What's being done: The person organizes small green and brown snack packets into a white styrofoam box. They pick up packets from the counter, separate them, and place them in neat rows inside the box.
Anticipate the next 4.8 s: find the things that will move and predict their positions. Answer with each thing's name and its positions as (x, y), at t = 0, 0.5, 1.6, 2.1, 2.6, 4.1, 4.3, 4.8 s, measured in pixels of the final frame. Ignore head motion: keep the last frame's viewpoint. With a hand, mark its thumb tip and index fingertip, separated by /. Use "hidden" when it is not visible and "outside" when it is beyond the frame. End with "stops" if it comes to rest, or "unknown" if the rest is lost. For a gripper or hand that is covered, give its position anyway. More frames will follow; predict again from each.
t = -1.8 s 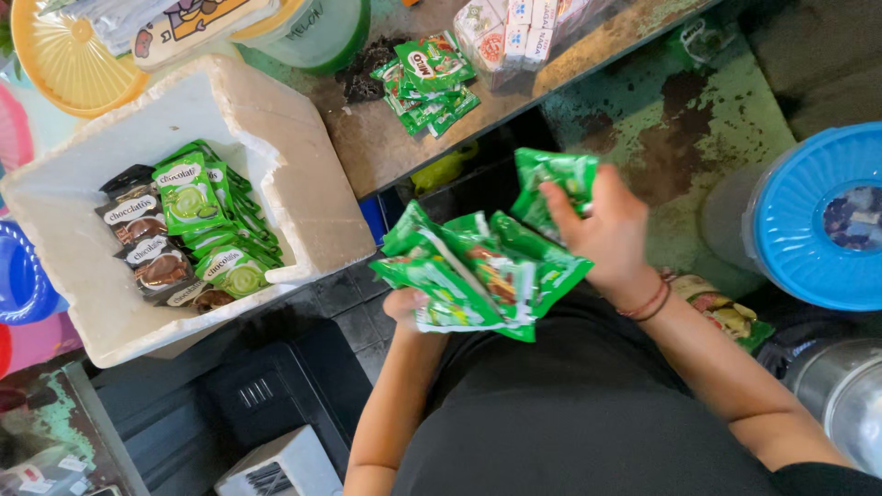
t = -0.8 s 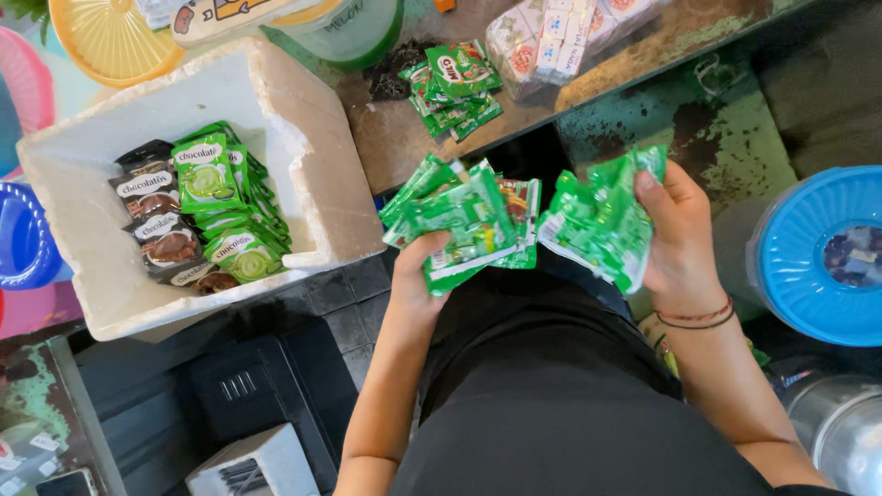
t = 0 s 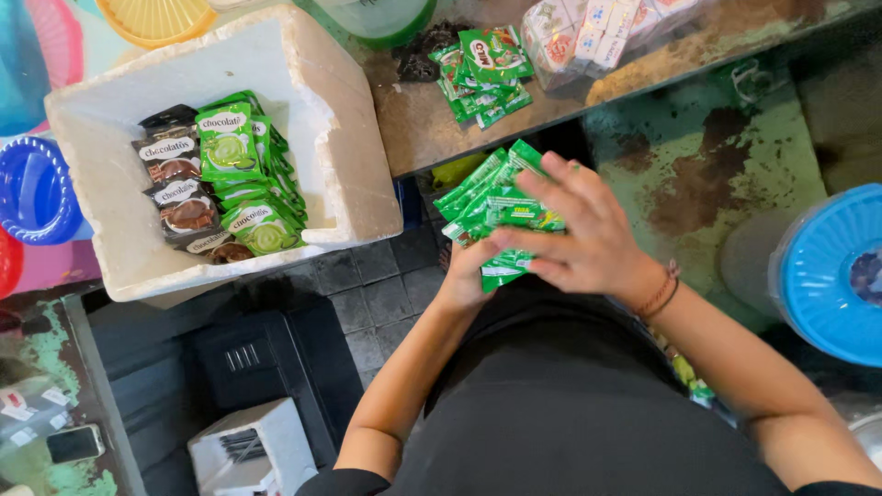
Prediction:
bunch of green Milo packets: (493, 209) (488, 209) (477, 249) (490, 232) (504, 204) (411, 151) (408, 69) (431, 21)
green Milo packet: hidden hidden (709, 118) (637, 184) (602, 220) hidden hidden hidden
dark cleaning rag: (426, 51) (426, 51) (426, 51) (426, 51) (426, 51) outside (624, 12) (689, 199)
left hand: (487, 232)/(499, 194) (466, 232)/(478, 197) (448, 250)/(464, 235) (462, 233)/(478, 209) (499, 223)/(499, 197) (411, 163)/(397, 144) (438, 95)/(388, 68) (472, 58)/(440, 2)
right hand: (522, 244)/(502, 210) (579, 192)/(580, 167) (682, 130)/(733, 110) (639, 188)/(639, 179) (605, 206)/(614, 184) outside outside (694, 195)/(720, 181)

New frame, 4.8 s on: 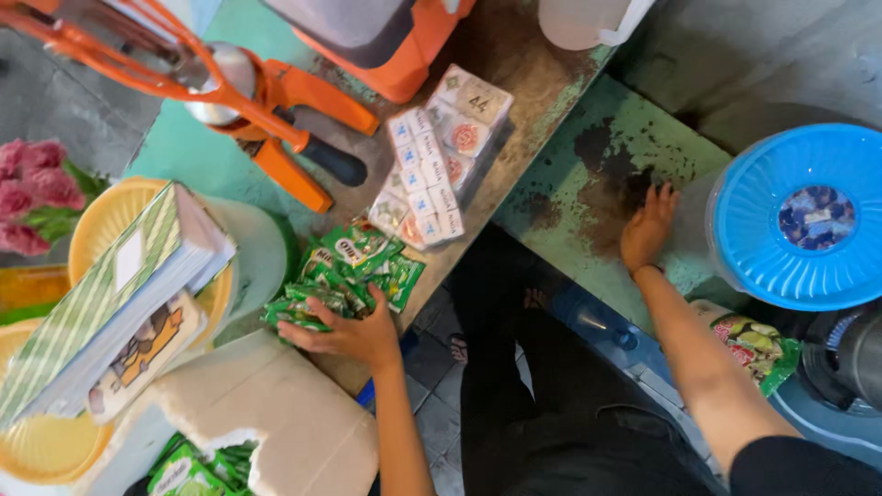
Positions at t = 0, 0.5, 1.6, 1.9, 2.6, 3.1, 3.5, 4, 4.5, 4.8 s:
bunch of green Milo packets: (314, 300) (309, 294) (309, 306) (311, 306) (298, 299) (310, 282) (323, 282) (325, 281) (333, 296) (333, 296)
dark cleaning rag: (639, 190) (552, 229) (626, 101) (504, 241) (592, 271) (568, 320) (584, 157) (664, 152) (552, 303) (607, 164)
left hand: (366, 281)/(307, 298) (376, 262)/(323, 265) (387, 267)/(339, 266) (392, 264)/(343, 266) (380, 256)/(333, 264) (392, 253)/(345, 256) (401, 257)/(353, 259) (395, 262)/(342, 266) (414, 326)/(365, 350) (434, 404)/(389, 410)
right hand: (633, 208)/(644, 183) (568, 242)/(558, 221) (615, 114)/(624, 100) (513, 240)/(511, 227) (616, 270)/(612, 251) (557, 285)/(547, 291) (586, 199)/(587, 178) (653, 173)/(648, 152) (556, 271)/(542, 269) (595, 197)/(603, 166)

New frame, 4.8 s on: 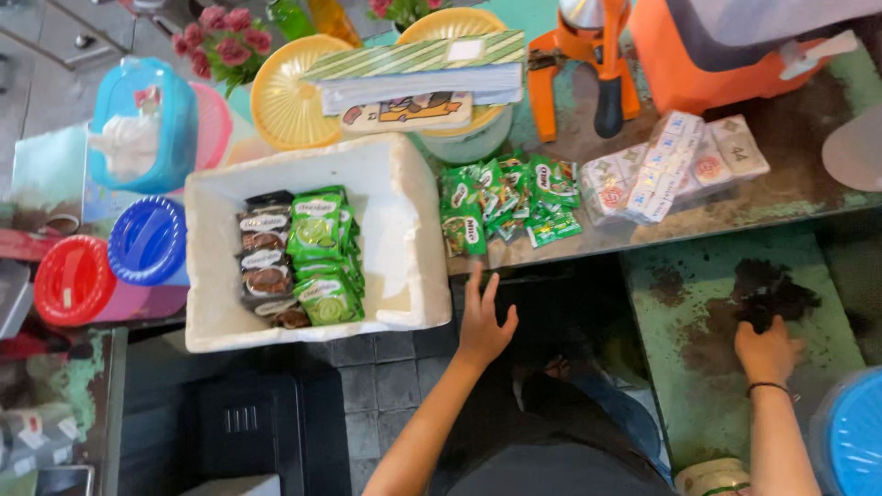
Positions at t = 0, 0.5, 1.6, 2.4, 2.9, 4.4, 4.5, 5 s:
dark cleaning rag: (772, 300) (719, 293) stops
green Milo packet: hidden hidden hidden (444, 161) (392, 162) (303, 232) (302, 233) (286, 230)
left hand: (512, 308)/(496, 276) (334, 349)/(328, 334) (291, 255)/(298, 243) (275, 242)/(289, 230) (278, 243)/(294, 227) (283, 235)/(312, 221) stops
right hand: (739, 311)/(766, 299) (453, 232)/(465, 229) (442, 186)/(457, 170) (421, 168)/(444, 167) (393, 184)/(411, 133) (309, 235)/(325, 217) (306, 233)/(323, 215) (294, 261)/(268, 250)

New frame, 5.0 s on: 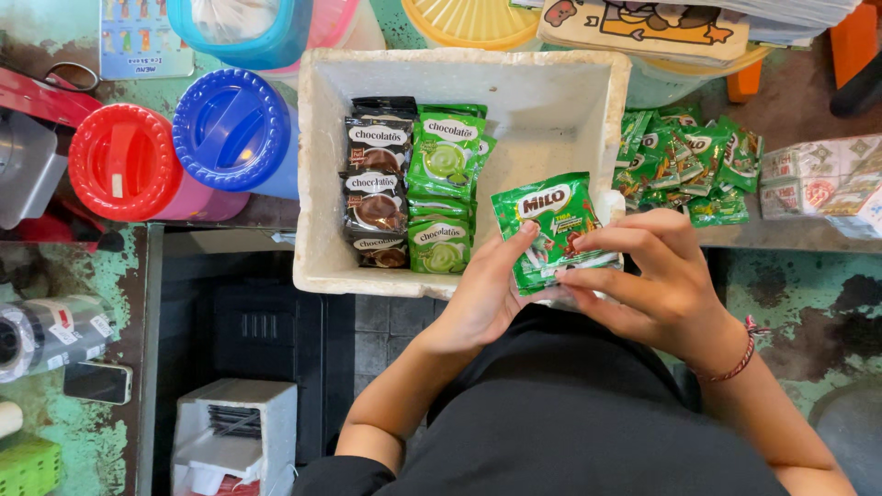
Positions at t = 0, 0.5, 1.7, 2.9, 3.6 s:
small stack of green Milo packets: (547, 231) (550, 233) (575, 235) (556, 223) (486, 230)
green Milo packet: (551, 229) (553, 229) (609, 272) (627, 215) (483, 12)
left hand: (528, 225)/(556, 219) (528, 226)/(559, 223) (556, 268)/(573, 230) (569, 240)/(557, 221) (470, 225)/(466, 222)
right hand: (578, 282)/(569, 270) (585, 265)/(577, 252) (648, 242)/(647, 241) (657, 220)/(680, 213) (518, 19)/(538, 0)

